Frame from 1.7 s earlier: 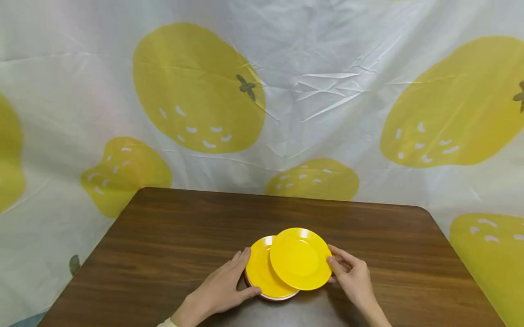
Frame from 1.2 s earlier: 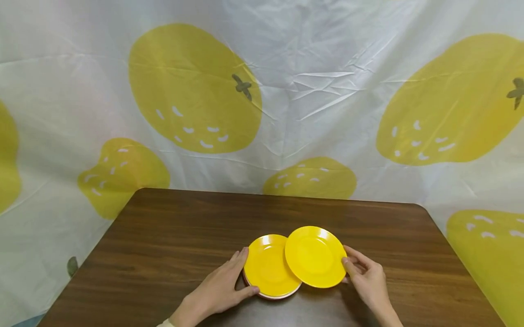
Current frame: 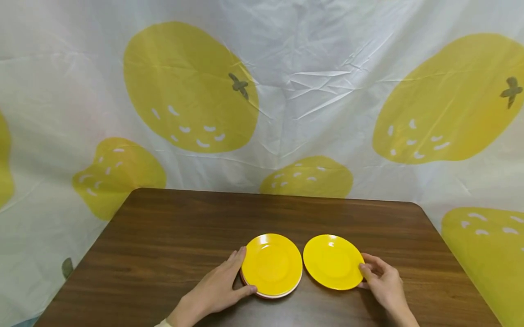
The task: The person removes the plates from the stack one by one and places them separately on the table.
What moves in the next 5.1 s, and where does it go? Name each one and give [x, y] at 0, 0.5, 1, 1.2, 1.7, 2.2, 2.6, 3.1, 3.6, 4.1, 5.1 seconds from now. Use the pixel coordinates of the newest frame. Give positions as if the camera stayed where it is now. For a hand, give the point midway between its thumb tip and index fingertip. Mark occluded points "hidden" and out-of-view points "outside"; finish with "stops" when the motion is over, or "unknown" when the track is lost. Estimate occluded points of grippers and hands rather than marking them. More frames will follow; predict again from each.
yellow plate: [272, 264] [272, 264] [272, 264] [272, 264] [272, 264] [274, 264] [274, 264] [277, 262] [290, 254] [301, 252] [333, 249]
right hand: [358, 254] [356, 257] [346, 248] [336, 246] [314, 244] [302, 249] [300, 251] [303, 245] [315, 241] [326, 242] [359, 243]

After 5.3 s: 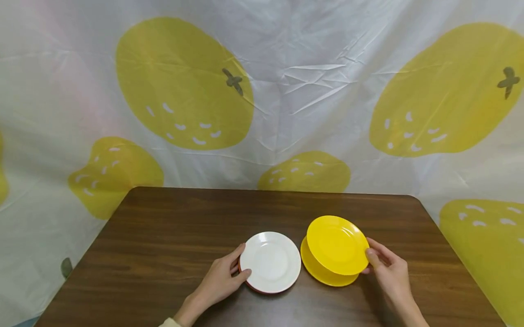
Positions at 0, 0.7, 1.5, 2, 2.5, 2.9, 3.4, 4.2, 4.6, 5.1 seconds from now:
yellow plate: [338, 245] [362, 245] [386, 253] [393, 259] stops
right hand: [363, 238] [383, 243] [407, 251] [417, 258] [418, 261] [421, 262] [404, 248] [350, 235] [324, 239] [305, 248]

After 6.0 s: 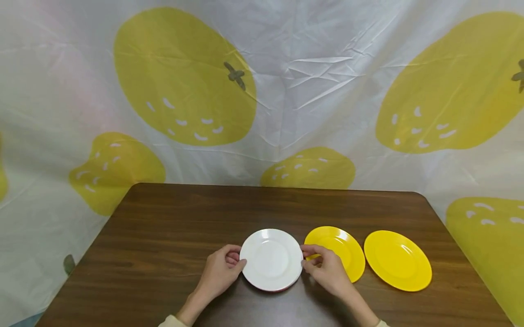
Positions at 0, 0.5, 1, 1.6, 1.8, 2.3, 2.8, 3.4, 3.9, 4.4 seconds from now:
white plate: [271, 259] [267, 257] [261, 254] [236, 244] [225, 241] [212, 247] [211, 250] stops
left hand: [249, 251] [245, 249] [239, 246] [215, 240] [206, 239] [193, 243] [192, 247] [190, 246] [226, 244] [243, 248]

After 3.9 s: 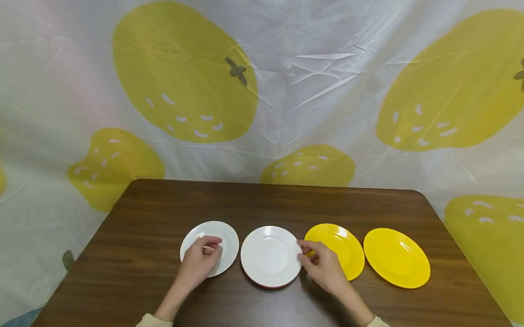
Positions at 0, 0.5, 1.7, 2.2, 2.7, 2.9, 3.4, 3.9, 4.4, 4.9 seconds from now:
white plate: [271, 256] [270, 256] [265, 255] [256, 251] [232, 243] [220, 239] [194, 235] [166, 236] [151, 240] [149, 242]
left hand: [226, 241] [243, 245] [244, 243] [235, 240] [212, 235] [200, 233] [174, 233] [147, 240] [132, 246] [132, 248]

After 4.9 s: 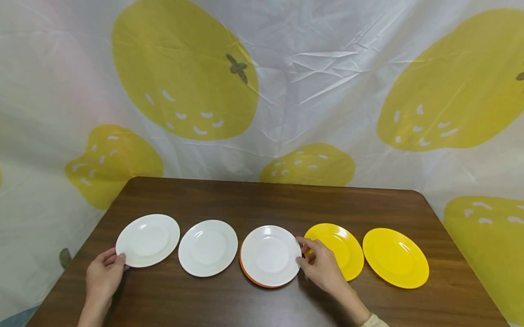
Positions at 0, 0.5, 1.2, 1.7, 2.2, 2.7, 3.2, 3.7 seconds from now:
white plate: [271, 255] [271, 255] [268, 257] [266, 258] [265, 259] [255, 261] [233, 259] hidden
left hand: [130, 246] [133, 247] [216, 243] [242, 247] [243, 247] [234, 245] [210, 246] unknown

